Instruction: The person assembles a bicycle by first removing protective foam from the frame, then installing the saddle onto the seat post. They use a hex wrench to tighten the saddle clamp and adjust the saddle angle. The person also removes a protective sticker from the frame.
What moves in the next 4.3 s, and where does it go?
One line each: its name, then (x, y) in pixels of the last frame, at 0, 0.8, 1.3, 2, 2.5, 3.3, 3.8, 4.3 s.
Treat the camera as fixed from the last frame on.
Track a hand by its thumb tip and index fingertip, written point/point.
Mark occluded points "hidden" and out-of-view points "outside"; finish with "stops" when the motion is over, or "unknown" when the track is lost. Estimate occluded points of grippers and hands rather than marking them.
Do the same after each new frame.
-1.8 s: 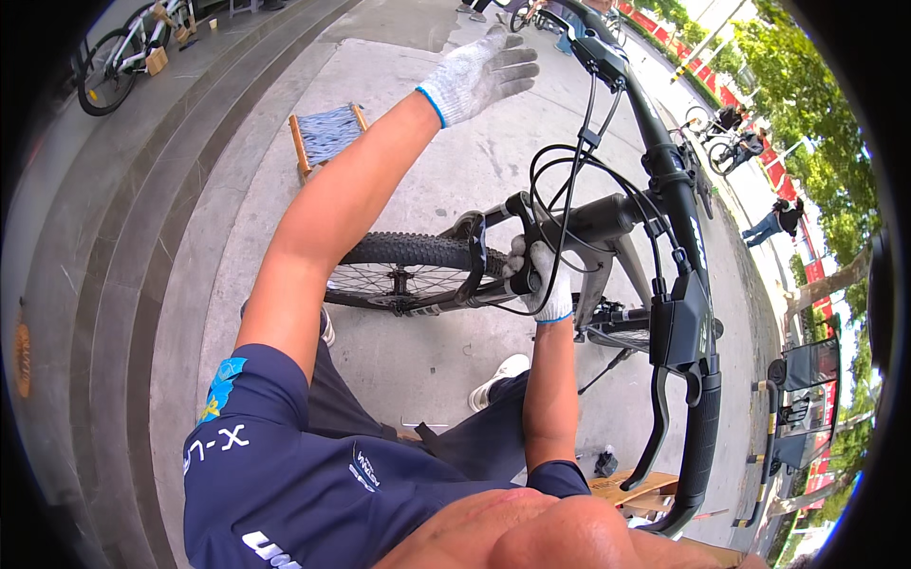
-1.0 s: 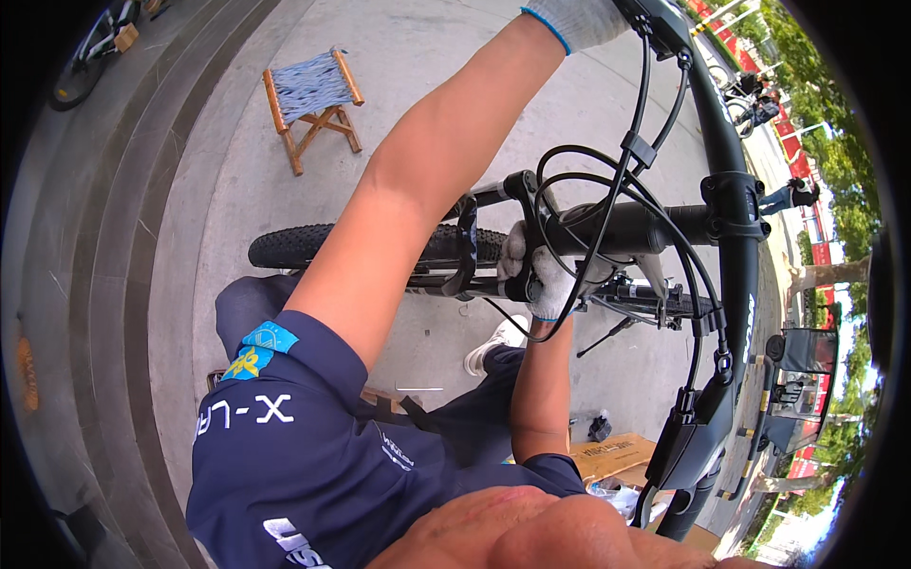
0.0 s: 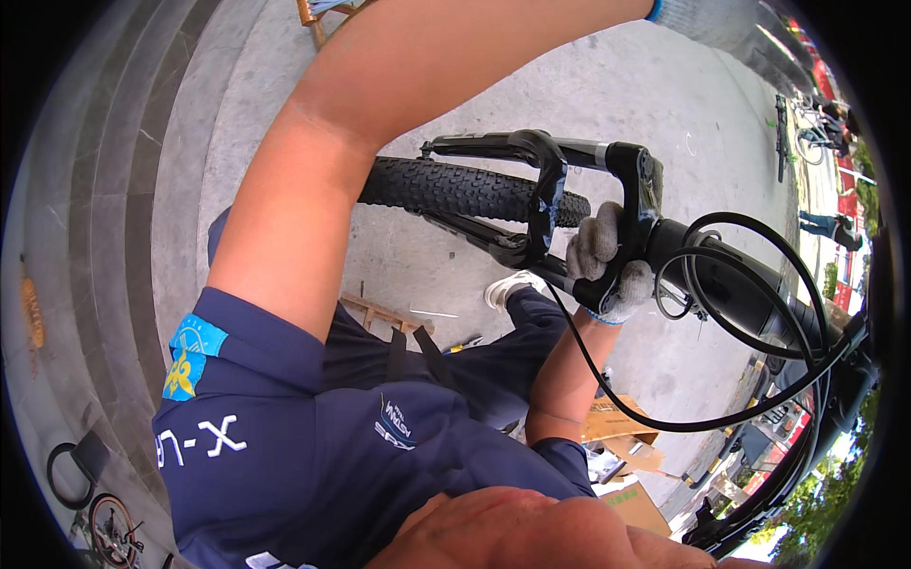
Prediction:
dark gray mountain bicycle: (676, 259) (685, 315) (688, 315) (704, 255) (678, 204) (488, 241) (531, 293) (464, 156)
right hand: (637, 278)/(611, 216) (717, 368)/(710, 245) (719, 366)/(710, 243) (736, 276)/(708, 162) (638, 83)/(613, 66) (601, 247)/(607, 227) (650, 266)/(652, 257) (542, 218)/(558, 200)

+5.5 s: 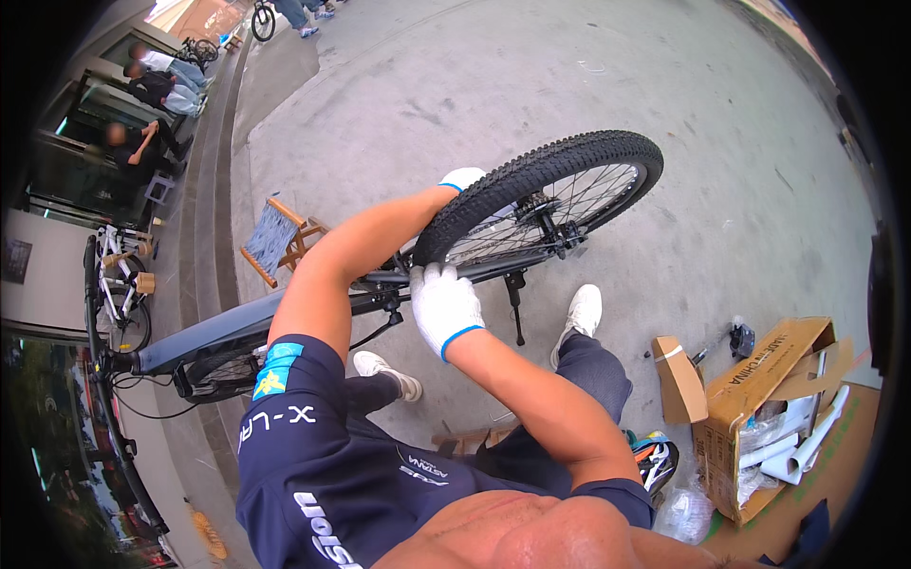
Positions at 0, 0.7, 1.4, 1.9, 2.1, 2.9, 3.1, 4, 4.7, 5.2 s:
dark gray mountain bicycle: (363, 296) (343, 297) (339, 300) (342, 305) (340, 303) (345, 279) stops
long white cardboard frame protector: (484, 220) (483, 211) (488, 208) (474, 214) (400, 126) (404, 129) (501, 85) (509, 79) stops
left hand: (494, 208)/(493, 199) (439, 226)/(443, 213) (447, 210)/(441, 201) (422, 194)/(418, 190) (387, 125)/(381, 128) (460, 197)/(467, 183) (478, 224)/(487, 211) (493, 233)/(504, 224) (500, 224)/(507, 229) (483, 241)/(489, 240)
right hand: (423, 292)/(425, 276) (415, 288)/(421, 278) (409, 287)/(418, 276) (415, 292)/(418, 283) (410, 294)/(421, 276) (411, 216)/(441, 187) (499, 140)/(535, 110) (522, 132)/(555, 115) stops

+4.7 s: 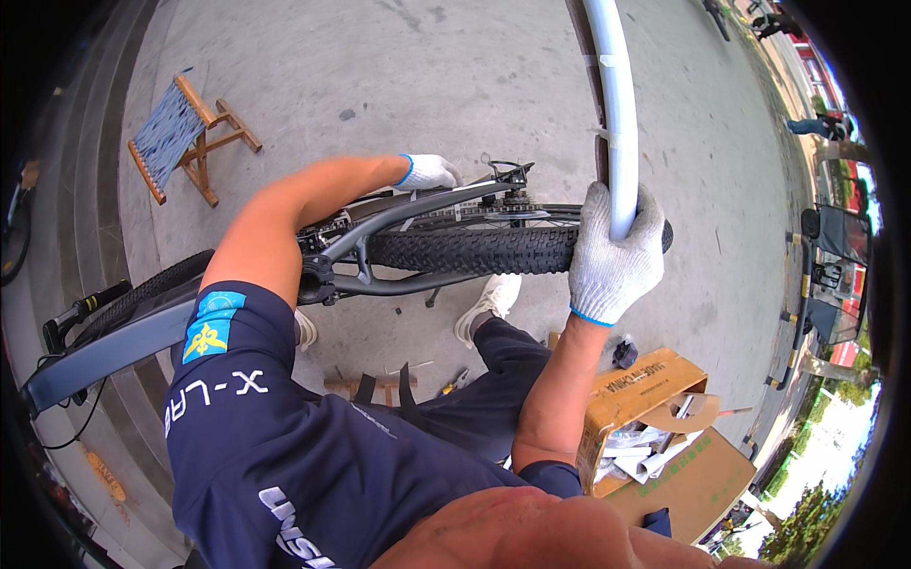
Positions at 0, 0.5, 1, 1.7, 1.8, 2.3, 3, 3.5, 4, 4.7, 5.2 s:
long white cardboard frame protector: (612, 100) (614, 106) (627, 124) (495, 198) (486, 236) (478, 363) (407, 449) (677, 466) (644, 469) (644, 469) hidden
short brown cardboard frame protector: (441, 192) (453, 184) (450, 63) (414, 173) (403, 238) (407, 392) (381, 462) (664, 470) hidden hidden hidden
left hand: (458, 189)/(460, 192) (429, 196)/(434, 194) (406, 67)/(403, 65) (430, 215)/(404, 183) (422, 290)/(401, 254) (435, 417)/(418, 374) (410, 473)/(428, 405) (353, 449)/(372, 393) (272, 383)/(281, 349) (275, 361)/(285, 342) (321, 353)/(327, 335)
right hand: (595, 184)/(632, 187) (594, 182)/(630, 186) (597, 183)/(635, 188) (447, 331)/(467, 284) (447, 338)/(462, 298) (447, 427)/(472, 400) (430, 505)/(419, 448) (645, 469)/(647, 469) (588, 395)/(592, 392) (589, 355)/(601, 338) (563, 389)/(593, 384)

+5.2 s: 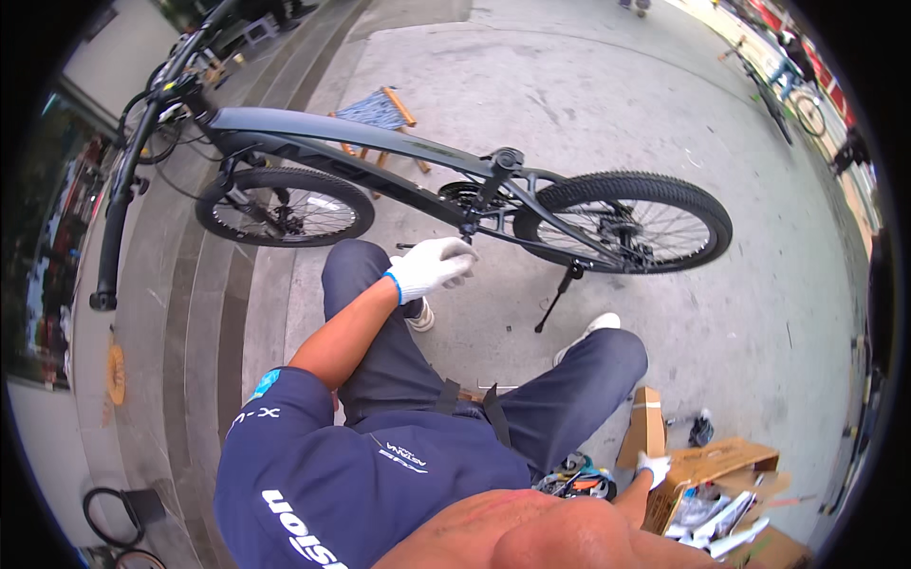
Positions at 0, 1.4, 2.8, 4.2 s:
brown cardboard saddle cover: (645, 431) (664, 380) (646, 276) (663, 302)
black saddle with seat post: hidden hidden (639, 337) (644, 378)
left hand: (469, 261)/(474, 260) (668, 398)/(683, 355) (654, 350)/(648, 356) (675, 374)/(656, 386)
right hand: (639, 455)/(668, 455) (731, 433)/(741, 395) (692, 501)/(701, 496) (688, 347)/(715, 334)

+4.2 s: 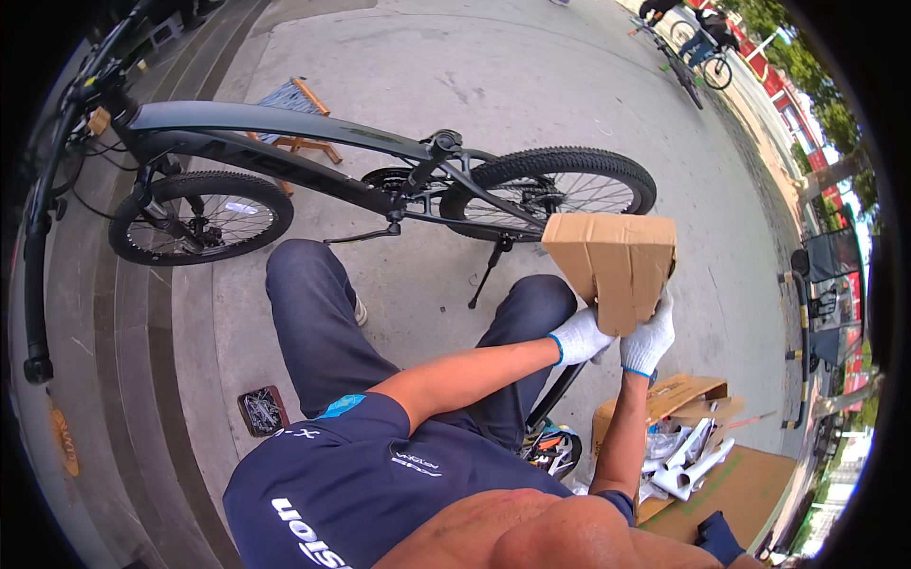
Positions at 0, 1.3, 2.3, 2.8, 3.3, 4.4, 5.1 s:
brown cardboard saddle cover: (612, 263) (575, 363) (729, 450) stops
black saddle with seat post: (595, 334) (594, 287) (612, 302) (614, 319) (620, 335) (621, 334) (606, 300)
clear plastic saddle bag: hidden (622, 270) (625, 276) (625, 291) (634, 318) (637, 312) (607, 268)
left hand: (624, 326)/(607, 339) (590, 295)/(593, 316) (613, 341)/(602, 348) (599, 350)/(585, 346) (594, 367)/(582, 356) (604, 366)/(584, 362) (605, 343)/(594, 352)
right hand: (632, 300)/(656, 285) (601, 383)/(598, 392) (657, 303)/(669, 279) (650, 258)/(655, 261) (635, 277)/(642, 270) (666, 270)/(664, 271) (632, 323)/(640, 317)

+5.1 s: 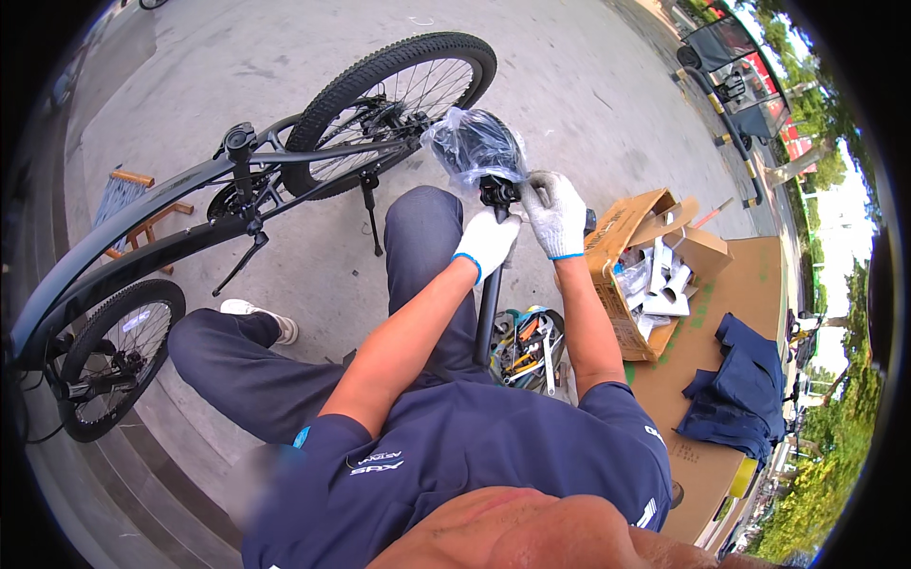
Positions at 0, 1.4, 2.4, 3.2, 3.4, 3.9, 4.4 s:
black saddle with seat post: (491, 178) (530, 197) (469, 185) (466, 151) (409, 110) outside outside
clear plastic saddle bag: (474, 148) (499, 157) (659, 212) (648, 271) stops
left hand: (516, 219)/(510, 232) (533, 255)/(518, 257) (482, 219)/(488, 234) (509, 194)/(514, 205) (425, 152)/(431, 154) (231, 148)/(231, 129) (237, 131)/(253, 117)
right hand: (530, 186)/(535, 177) (496, 139)/(489, 133) (645, 236)/(653, 238) (494, 265)/(466, 272) (417, 229)/(413, 236) outside/(290, 30) outside/(252, 15)

